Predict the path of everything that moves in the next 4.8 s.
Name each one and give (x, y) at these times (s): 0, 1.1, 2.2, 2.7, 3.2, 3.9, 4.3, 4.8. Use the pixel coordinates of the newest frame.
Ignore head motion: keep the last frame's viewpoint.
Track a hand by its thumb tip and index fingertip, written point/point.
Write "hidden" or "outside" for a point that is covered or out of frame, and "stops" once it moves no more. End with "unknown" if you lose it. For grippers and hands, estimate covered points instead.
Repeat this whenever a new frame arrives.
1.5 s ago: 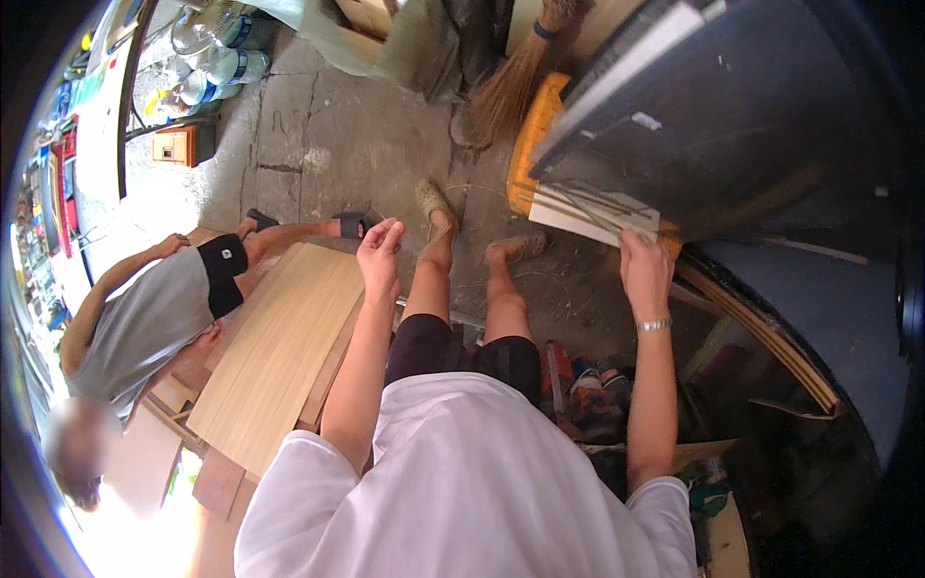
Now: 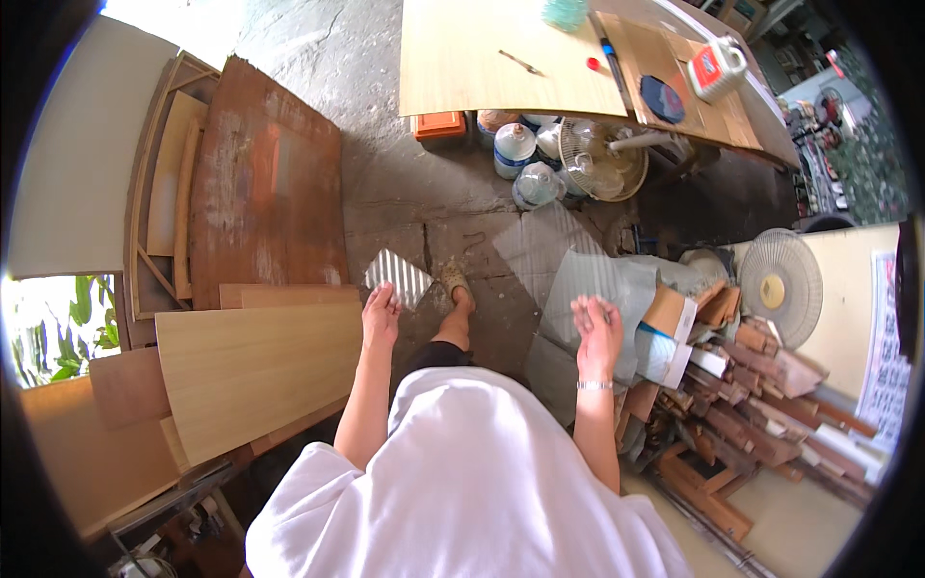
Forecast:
large ribbed glass pane: (556, 263) (477, 7) (484, 13) stops
small ribbed glass piece: (397, 277) (447, 101) (459, 100) (463, 87) (466, 97) (468, 109) (475, 111) (484, 94)
small ribbed glass piece: hidden hidden hidden hidden (462, 77) (465, 85) (472, 87) (489, 76)
pen-shaped metal glass cutter: (520, 62) (520, 62) (544, 67) (503, 51) (472, 58) (473, 62) (482, 63) (499, 51)
left hand: (386, 290)/(384, 286) (437, 93)/(435, 99) (456, 90)/(452, 97) (452, 82)/(450, 88) (456, 85)/(456, 91) (447, 93)/(450, 103) (452, 93)/(455, 100) (465, 80)/(467, 88)
right hand: (595, 300)/(596, 300) (508, 21)/(510, 24) (532, 72)/(536, 75) (498, 56)/(498, 63) (470, 73)/(472, 71) (467, 76)/(470, 72) (476, 76)/(479, 73) (491, 64)/(493, 63)

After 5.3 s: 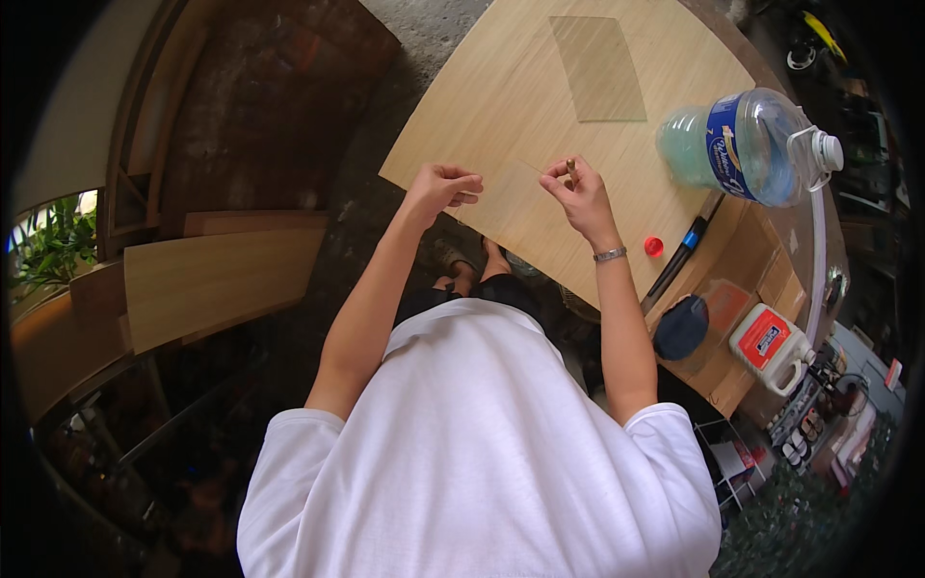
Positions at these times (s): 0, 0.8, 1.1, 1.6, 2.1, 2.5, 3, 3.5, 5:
small ribbed glass piece: (499, 199) (462, 214) (465, 218) (475, 216) (481, 231) (476, 209) (482, 207) (486, 208) (480, 215)
small ribbed glass piece: (523, 188) (569, 184) stops
pen-shaped metal glass cutter: (571, 171) (625, 219) (630, 253) (676, 279) (678, 260) (687, 272) (530, 211) (474, 196) (488, 189)
left hand: (480, 176)/(478, 181) (449, 230)/(438, 224) (460, 238)/(451, 236) (452, 232)/(451, 227) (463, 246)/(462, 241) (459, 235)/(457, 229) (469, 229)/(468, 226) (476, 222)/(475, 221) (471, 233)/(471, 232)
right hand: (544, 178)/(551, 180) (627, 197)/(613, 200) (643, 241)/(620, 236) (668, 260)/(667, 260) (664, 244)/(667, 249) (682, 253)/(682, 254) (504, 211)/(508, 207) (458, 206)/(464, 200) (467, 191)/(469, 190)

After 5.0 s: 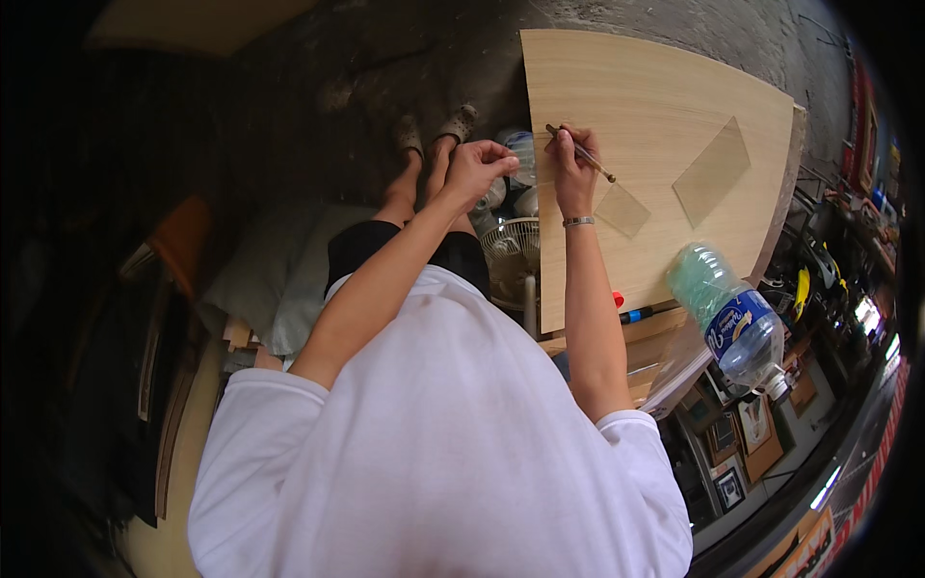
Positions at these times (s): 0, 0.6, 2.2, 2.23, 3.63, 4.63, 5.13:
small ribbed glass piece: (541, 156) (529, 154) (549, 203) (553, 203) (720, 350) (726, 361) hidden
pen-shaped metal glass cutter: (581, 152) (580, 151) (600, 247) (601, 247) (701, 351) (700, 384) (637, 313)
left hand: (516, 160)/(515, 158) (504, 160)/(503, 158) (537, 179)/(535, 175) (541, 183)/(539, 178) (740, 336)/(736, 333) (748, 353)/(743, 339) (564, 138)/(550, 121)
right hand: (563, 132)/(561, 131) (561, 130)/(560, 129) (601, 227)/(577, 223) (600, 226)/(578, 223) (691, 356)/(695, 341) (689, 389)/(695, 376) (634, 309)/(633, 305)

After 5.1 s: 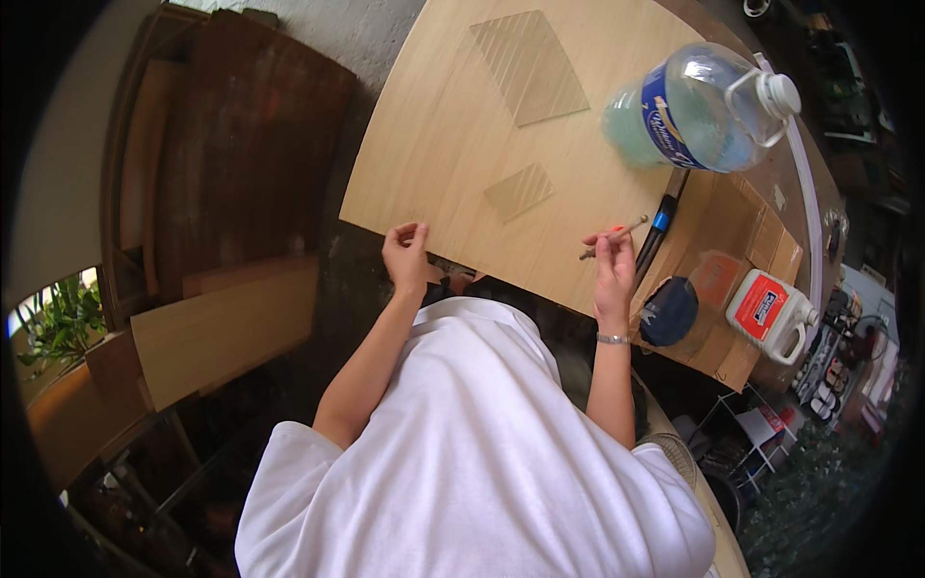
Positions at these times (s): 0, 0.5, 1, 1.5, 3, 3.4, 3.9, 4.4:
small ribbed glass piece: (519, 192) (524, 190) (524, 191) (447, 239) (454, 229) (456, 226) (456, 227) (449, 234)
pen-shaped metal glass cutter: (614, 237) (562, 183) (587, 187) (516, 211) (446, 216) (444, 214) (440, 221) (456, 216)
left hand: (426, 221)/(416, 220) (514, 207)/(496, 209) (506, 204)/(500, 202) (436, 259)/(433, 256) (444, 242)/(444, 242) (447, 242)/(446, 242) (448, 241)/(447, 243) (445, 255)/(444, 256)
right hand: (605, 239)/(602, 237) (557, 184)/(559, 184) (578, 179)/(571, 178) (490, 211)/(489, 203) (429, 226)/(430, 224) (428, 226)/(429, 220) (429, 231)/(431, 227) (440, 226)/(443, 226)

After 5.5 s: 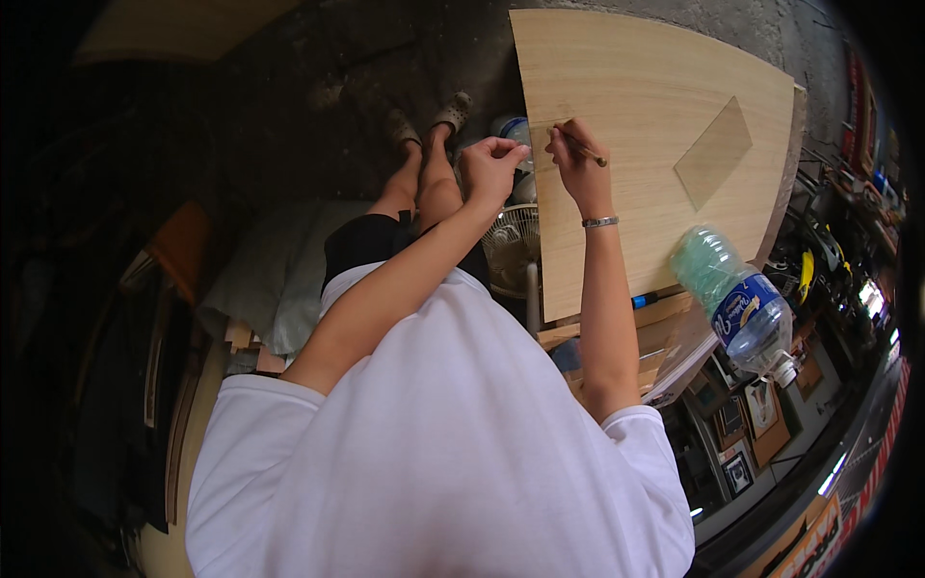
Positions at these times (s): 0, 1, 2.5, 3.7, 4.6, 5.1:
small ribbed glass piece: (546, 150) (542, 151) (722, 336) (743, 339) stops
pen-shaped metal glass cutter: (580, 146) (579, 145) (703, 323) (740, 348) stops
left hand: (525, 150)/(517, 149) (522, 150)/(517, 151) (746, 323)/(740, 314) (761, 328)/(756, 322) stops
right hand: (556, 132)/(557, 134) (558, 130)/(563, 132) (690, 323)/(679, 309) (734, 351)/(728, 334) stops

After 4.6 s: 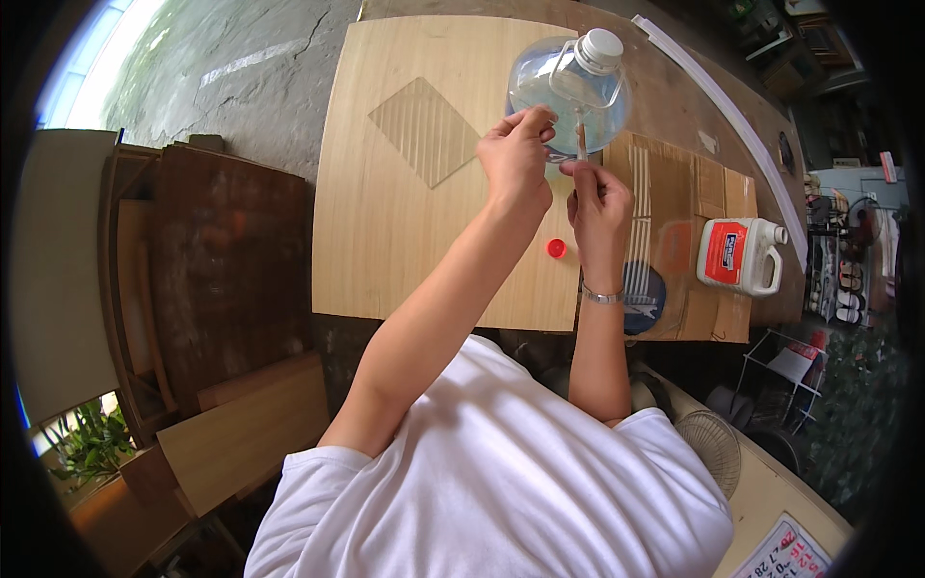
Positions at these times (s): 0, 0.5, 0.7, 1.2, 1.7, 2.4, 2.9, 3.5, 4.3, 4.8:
pen-shaped metal glass cutter: (581, 142) (580, 138) (577, 135) (576, 141) (577, 147) (582, 145) (605, 155) (694, 99) (466, 137) (466, 139)
left hand: (546, 108)/(543, 114) (548, 107)/(545, 111) (547, 108)/(543, 112) (547, 108)/(546, 112) (551, 109)/(548, 114) (545, 106)/(543, 113) (560, 110)/(554, 112) (424, 229)/(428, 229) (439, 167)/(420, 180) (439, 172)/(428, 181)
right hand: (579, 160)/(561, 167) (584, 156)/(563, 164) (586, 156)/(564, 168) (584, 161)/(566, 173) (586, 162)/(562, 172) (588, 160)/(564, 172) (605, 180)/(584, 185) (664, 90)/(667, 96) (469, 145)/(480, 139) (477, 148)/(482, 146)

